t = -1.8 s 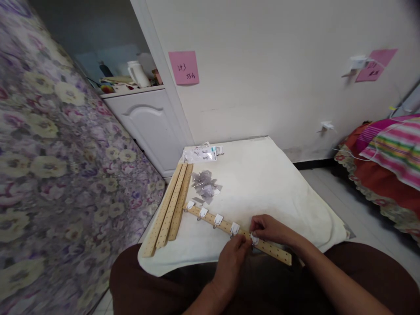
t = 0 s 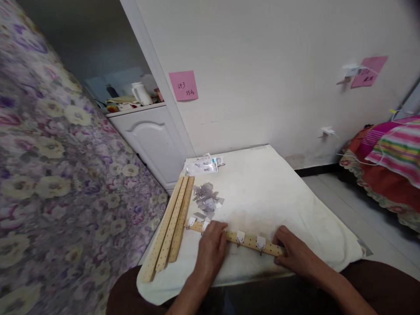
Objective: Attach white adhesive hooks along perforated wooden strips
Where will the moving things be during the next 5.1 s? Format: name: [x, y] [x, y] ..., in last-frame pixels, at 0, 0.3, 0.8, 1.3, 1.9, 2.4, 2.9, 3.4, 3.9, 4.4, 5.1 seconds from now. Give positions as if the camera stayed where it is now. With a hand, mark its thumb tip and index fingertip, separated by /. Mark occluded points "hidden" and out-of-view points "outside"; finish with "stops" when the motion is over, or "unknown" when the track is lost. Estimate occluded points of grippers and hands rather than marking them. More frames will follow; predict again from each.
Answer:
white adhesive hook: hidden hidden hidden [264, 217] [279, 230] [289, 241] [287, 246] stops
left hand: [224, 233]/[229, 227] [220, 209]/[219, 206] [221, 206]/[220, 204] [262, 223]/[263, 218] [276, 237]/[277, 236] [280, 279]/[284, 284] [284, 288]/[289, 299] [277, 280]/[284, 259] [276, 274]/[285, 253] stops
right hand: [284, 259]/[278, 248] [281, 242]/[278, 235] [283, 234]/[280, 229] [280, 223]/[279, 221] [279, 229]/[279, 231] [288, 237]/[288, 237] [288, 243]/[285, 243] [286, 241]/[283, 242] [287, 242]/[284, 243] [288, 242]/[284, 243] [287, 250]/[283, 243]

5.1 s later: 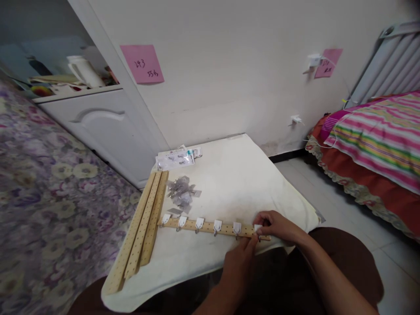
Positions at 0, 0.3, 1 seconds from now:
right hand: [259, 234]/[255, 228] [258, 235]/[256, 229] [262, 227]/[258, 220]

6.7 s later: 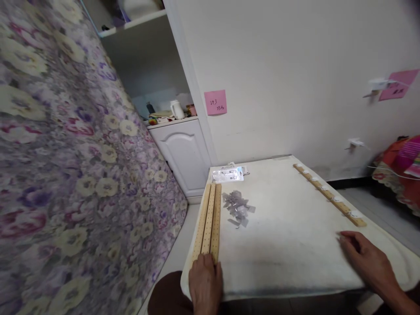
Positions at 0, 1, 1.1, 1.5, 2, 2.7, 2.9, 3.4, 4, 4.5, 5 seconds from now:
perforated wooden strip: [217, 224] [218, 224] [220, 224] [232, 226] [251, 233] [278, 242] [277, 241] [276, 241] stops
clear adhesive hook: hidden hidden hidden hidden hidden hidden hidden hidden hidden [238, 219] [234, 241]
left hand: [215, 263]/[213, 262] [219, 254]/[220, 254] [220, 258]/[219, 251] [218, 256]/[216, 249] [222, 253]/[213, 240] [225, 246]/[218, 232] [223, 246]/[218, 233] [225, 247]/[221, 234] [224, 249]/[221, 236] [224, 250]/[221, 237] [222, 247]/[223, 241]
right hand: [341, 239]/[342, 235] [215, 247]/[214, 246] [217, 249]/[215, 246] [263, 271]/[253, 258] unknown

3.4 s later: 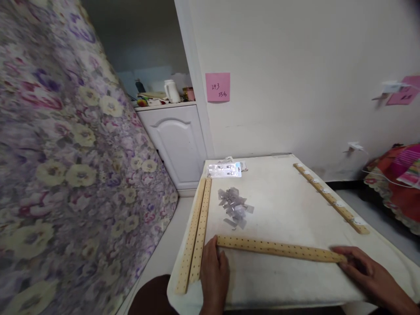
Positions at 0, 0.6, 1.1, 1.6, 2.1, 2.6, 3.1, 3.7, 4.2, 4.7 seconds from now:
clear adhesive hook: hidden hidden [222, 222] [219, 259] [208, 275] [204, 258] [206, 237] [209, 233] stops
left hand: [220, 253]/[216, 237] [219, 254]/[215, 239] [218, 255]/[215, 240] [218, 254]/[219, 246] [220, 251]/[222, 267] [223, 252]/[225, 263] [219, 258]/[220, 252] [220, 257]/[223, 246] stops
right hand: [339, 262]/[332, 251] [262, 233]/[260, 234] [238, 224]/[237, 226] [233, 239]/[237, 244] [230, 252]/[231, 254] [230, 254]/[230, 253] [228, 233]/[227, 233] stops

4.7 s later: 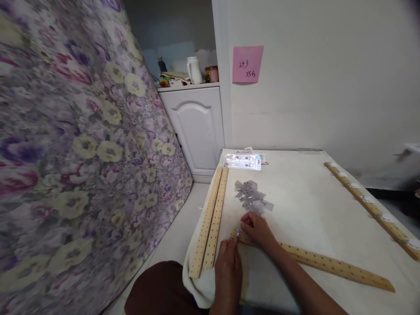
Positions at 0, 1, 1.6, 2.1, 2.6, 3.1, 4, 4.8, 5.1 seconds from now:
perforated wooden strip: [308, 258] [308, 258] [304, 257] [301, 259] [286, 255] [272, 249] stops
clear adhesive hook: [238, 233] [237, 232] [238, 215] stops
clear adhesive hook: hidden hidden hidden hidden hidden [261, 215] [253, 231] [247, 224] [248, 223]
left hand: [235, 250]/[240, 238] [235, 251]/[241, 240] [237, 250]/[240, 245] [238, 250]/[242, 246] [243, 246]/[248, 246] [246, 244]/[252, 242] [250, 238]/[250, 230] [245, 236]/[245, 230] [241, 238]/[244, 234]
right hand: [244, 225]/[243, 223] [242, 229]/[242, 223] [297, 261]/[292, 247] [293, 258]/[290, 250] [282, 248]/[283, 244] [265, 219]/[266, 222] [260, 225]/[257, 227] [254, 219]/[250, 219] [254, 218]/[250, 218]

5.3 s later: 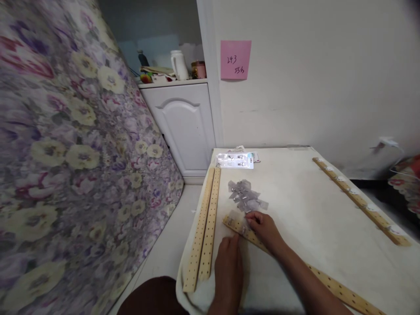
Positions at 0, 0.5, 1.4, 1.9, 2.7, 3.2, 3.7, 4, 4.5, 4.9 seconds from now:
perforated wooden strip: [268, 249] [268, 249] [268, 249] [268, 249] [268, 249] [268, 249] [268, 249] [268, 249] [268, 249] [290, 262]
right hand: [250, 220]/[245, 220] [250, 221]/[245, 220] [250, 221]/[245, 220] [250, 221]/[246, 220] [251, 221]/[246, 221] [251, 221]/[246, 221] [246, 226]/[247, 221] [247, 226]/[247, 220] [250, 223]/[249, 218] [282, 262]/[281, 251]

